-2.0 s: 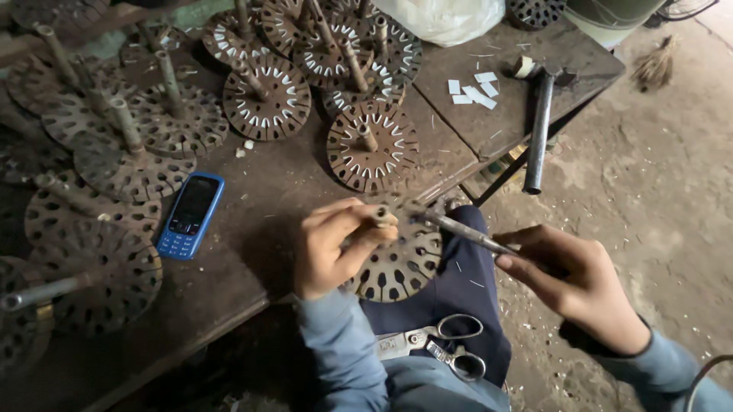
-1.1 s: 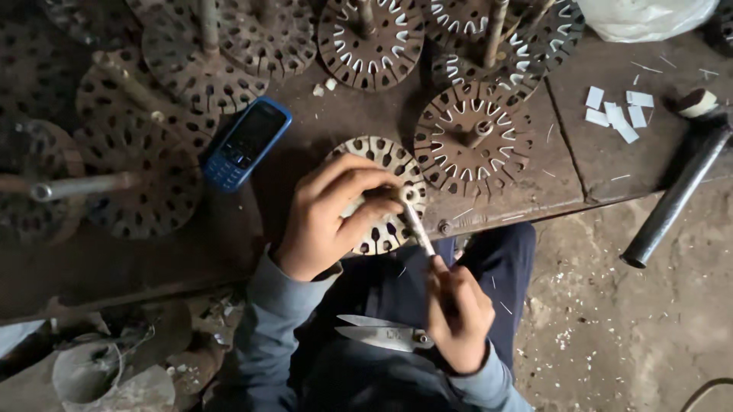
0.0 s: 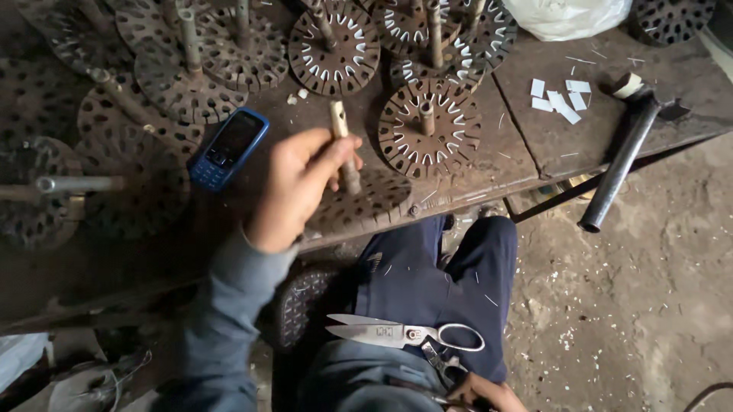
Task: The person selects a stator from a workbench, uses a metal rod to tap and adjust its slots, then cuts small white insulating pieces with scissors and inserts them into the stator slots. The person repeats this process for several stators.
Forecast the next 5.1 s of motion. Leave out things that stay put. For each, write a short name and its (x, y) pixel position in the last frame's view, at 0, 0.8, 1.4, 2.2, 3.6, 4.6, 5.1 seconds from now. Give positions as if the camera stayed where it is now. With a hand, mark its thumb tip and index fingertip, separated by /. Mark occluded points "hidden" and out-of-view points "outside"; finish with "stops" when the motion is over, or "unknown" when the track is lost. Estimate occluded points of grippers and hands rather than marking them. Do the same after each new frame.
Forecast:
yellowish slotted stator with shaft: (355, 199) (354, 168) (351, 171) (364, 163) stops
thin metal rod: (447, 403) (419, 365) (527, 269) hidden (489, 182) stops
large metal scissors: (412, 335) (412, 335) (412, 335) (412, 335) (462, 333) (442, 363) (419, 333)
small white insulating piece: (537, 87) (537, 87) (537, 87) hidden (453, 278) (444, 288) (401, 250)
left hand: (346, 151)/(358, 157) (348, 127)/(350, 120) (355, 145)/(348, 118) (573, 71)/(577, 66) (454, 290)/(456, 270) (438, 290)/(440, 276) (375, 237)/(373, 229)
right hand: (443, 403)/(447, 389) (453, 396)/(443, 358) (530, 288)/(527, 281) (482, 322)/(485, 295) (453, 383)/(476, 324) outside/(459, 369) (402, 247)/(399, 235)

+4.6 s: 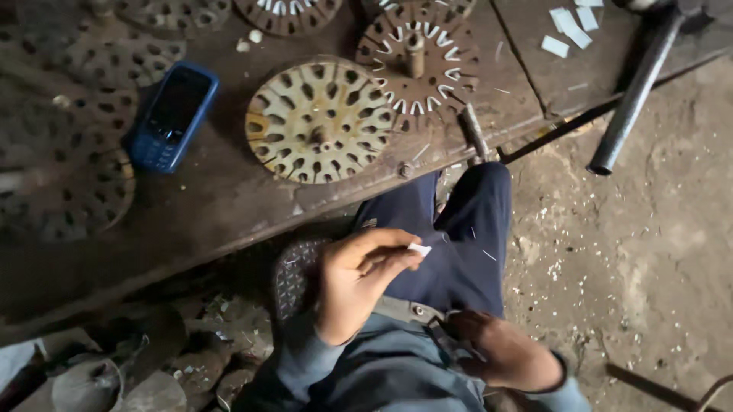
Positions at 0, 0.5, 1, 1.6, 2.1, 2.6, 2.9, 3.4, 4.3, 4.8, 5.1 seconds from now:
yellowish slotted stator with shaft: (320, 122) (320, 122) (320, 122) (297, 96) (294, 93) (300, 112) (303, 118) (316, 117) (336, 120) stops
large metal scissors: (421, 314) (398, 286) (398, 286) (398, 286) (398, 286) (398, 286) (398, 286) (398, 286) (450, 304) (492, 306) (490, 273)
small white insulating piece: (419, 250) (337, 204) (256, 135) hidden hidden (267, 56) (276, 71) (305, 83) (339, 85) stops
small white insulating piece: hidden hidden hidden hidden hidden hidden hidden hidden (568, 31) (560, 118) (554, 185)
left hand: (411, 259)/(413, 243) (329, 210)/(326, 201) (279, 159)/(249, 159) (239, 58)/(225, 6) (261, 59)/(239, 22) (273, 78)/(250, 40) (286, 92)/(266, 42) (283, 102)/(255, 46) (561, 110)/(584, 39) (575, 93)/(584, 89) (551, 193)/(557, 173)
right hand: (448, 371)/(436, 329) (365, 217)/(360, 204) (284, 159)/(279, 132) (289, 69)/(298, 53) (280, 50)/outside (293, 72)/(313, 45) (303, 76)/(327, 48) (397, 235)/(406, 199) (453, 341)/(463, 335) (471, 335)/(473, 319) (479, 327)/(477, 273)

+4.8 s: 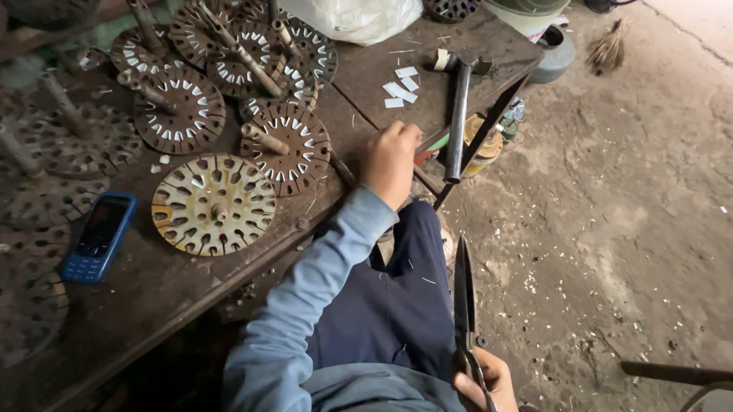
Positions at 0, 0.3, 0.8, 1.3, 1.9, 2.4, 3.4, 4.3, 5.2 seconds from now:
large metal scissors: (465, 338) (436, 302) (404, 286) (391, 299) (387, 316) (389, 315) (355, 318) (397, 315) (404, 314)
small white insulating piece: (400, 157) (403, 203) (360, 240) (332, 236) (313, 240) (313, 235) (307, 248) hidden (348, 268)
left hand: (415, 138)/(417, 134) (402, 209)/(401, 193) (359, 256)/(356, 234) (329, 258)/(321, 239) (320, 250)/(319, 235) (324, 245)/(314, 229) (316, 260)/(305, 235) (340, 271)/(337, 256) (331, 278)/(332, 264)
right hand: (449, 373)/(449, 357) (427, 352)/(422, 305) (371, 316)/(385, 284) (373, 320)/(382, 311) (367, 352)/(372, 328) (363, 353)/(369, 329) (345, 355)/(364, 338) (388, 339)/(404, 330) (386, 354)/(395, 300)

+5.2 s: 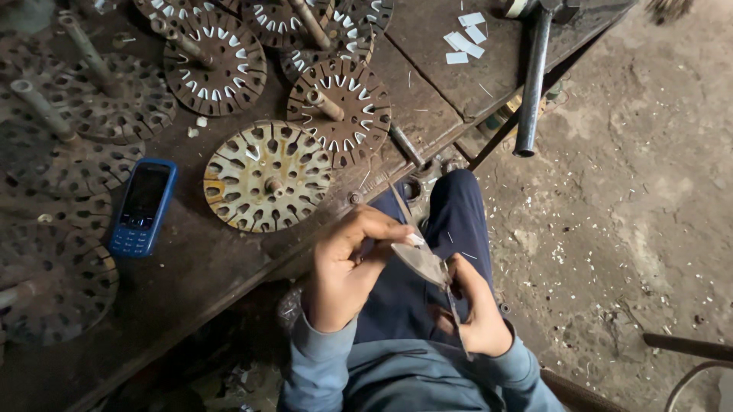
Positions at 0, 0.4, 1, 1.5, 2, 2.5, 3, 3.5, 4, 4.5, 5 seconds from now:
large metal scissors: (444, 278) (447, 273) (447, 272) (446, 277) (446, 297) (446, 288) (450, 295) (434, 315) (430, 319) (431, 320) (432, 330)
small white insulating piece: (416, 239) (410, 249) (410, 258) (410, 265) (418, 269) (410, 257) (403, 245) (401, 235) (400, 226) (415, 236) (408, 244)
left hand: (394, 249)/(401, 235) (396, 252)/(391, 243) (399, 260)/(387, 238) (403, 269)/(384, 238) (404, 269)/(386, 243) (404, 282)/(398, 254) (398, 249)/(394, 238) (385, 234)/(383, 224) (398, 243)/(404, 214) (414, 251)/(419, 230) (403, 253)/(402, 238)
right hand: (429, 318)/(440, 266) (450, 312)/(455, 274) (442, 320)/(444, 261) (435, 321)/(438, 284) (422, 334)/(432, 266) (429, 319)/(441, 291) (432, 327)/(434, 307) (433, 377)/(419, 328) (408, 380)/(419, 345) (402, 352)/(421, 351) (409, 348)/(443, 356)

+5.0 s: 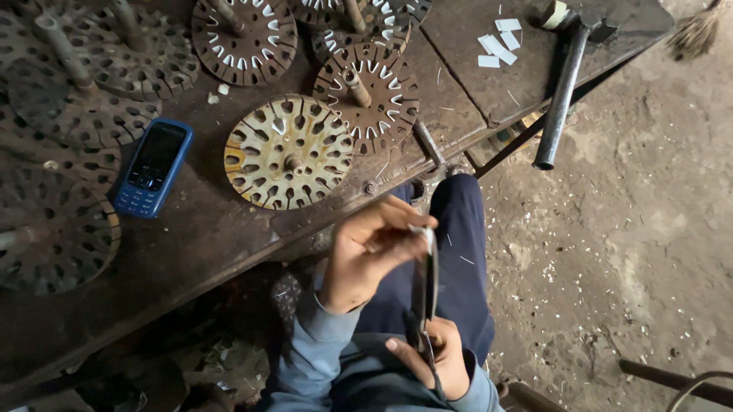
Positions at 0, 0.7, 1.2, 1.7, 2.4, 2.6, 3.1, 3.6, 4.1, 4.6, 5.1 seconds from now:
yellowish slotted stator with shaft: (289, 153) (289, 153) (289, 153) (289, 153) (289, 153) (288, 144) (276, 141) (264, 145) (261, 150) (271, 144) (297, 153)
large metal scissors: (421, 325) (408, 305) (408, 305) (408, 305) (408, 305) (408, 305) (408, 305) (408, 305) (408, 305) (408, 305) (411, 315)
small white insulating piece: (279, 126) (279, 126) (279, 126) (279, 126) (279, 126) hidden hidden hidden hidden (265, 113) (287, 125)
small white insulating piece: (425, 235) (422, 238) (350, 216) (291, 199) (241, 175) (237, 167) (227, 145) (216, 121) (222, 113) (239, 123) (269, 136)
left hand: (419, 243)/(420, 228) (402, 244)/(406, 230) (330, 221)/(322, 223) (264, 201)/(256, 203) (224, 174)/(214, 175) (175, 131)/(146, 106) (205, 138)/(175, 87) (210, 134)/(184, 106) (215, 133)/(190, 112) (240, 151)/(201, 107) (416, 200)/(416, 185)
right hand: (403, 339)/(435, 351) (443, 259)/(446, 248) (363, 223)/(362, 212) (297, 199)/(286, 188) (228, 174)/(220, 161) (232, 134)/(226, 110) (231, 114)/(221, 96) (203, 115)/(202, 70) (220, 117)/(217, 75) (369, 225)/(367, 193) (456, 348)/(439, 314)

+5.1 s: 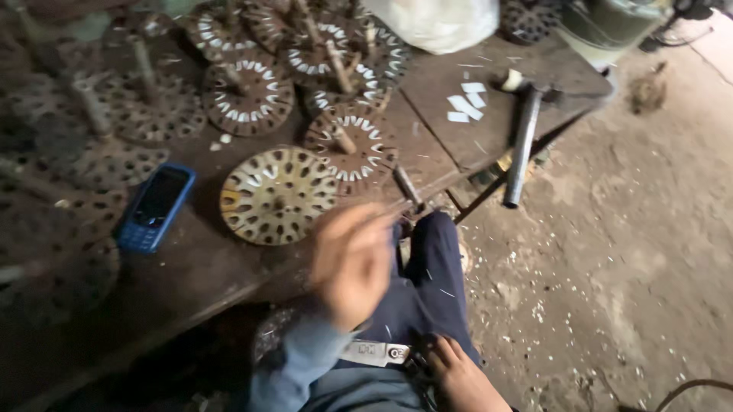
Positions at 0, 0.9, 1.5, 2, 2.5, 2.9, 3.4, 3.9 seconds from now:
large metal scissors: (397, 354) (452, 349) (475, 313) (460, 328) (449, 338) (426, 349) (424, 355) (400, 350)
small white insulating piece: (458, 117) (444, 184) (463, 260) (455, 266) (432, 255) (420, 244) (411, 249) (438, 283)
left hand: (384, 231)/(382, 218) (495, 193)/(504, 181) (490, 269)/(497, 254) (467, 263)/(463, 248) (447, 260)/(446, 246) (424, 248)/(428, 228) (409, 243)/(410, 229) (429, 279)/(430, 265)
right hand: (442, 386)/(424, 351) (451, 379)/(451, 355) (451, 335)/(487, 299) (448, 324)/(467, 338) (426, 358)/(434, 349) (410, 384)/(418, 357) (408, 372)/(437, 383) (427, 362)/(429, 336)

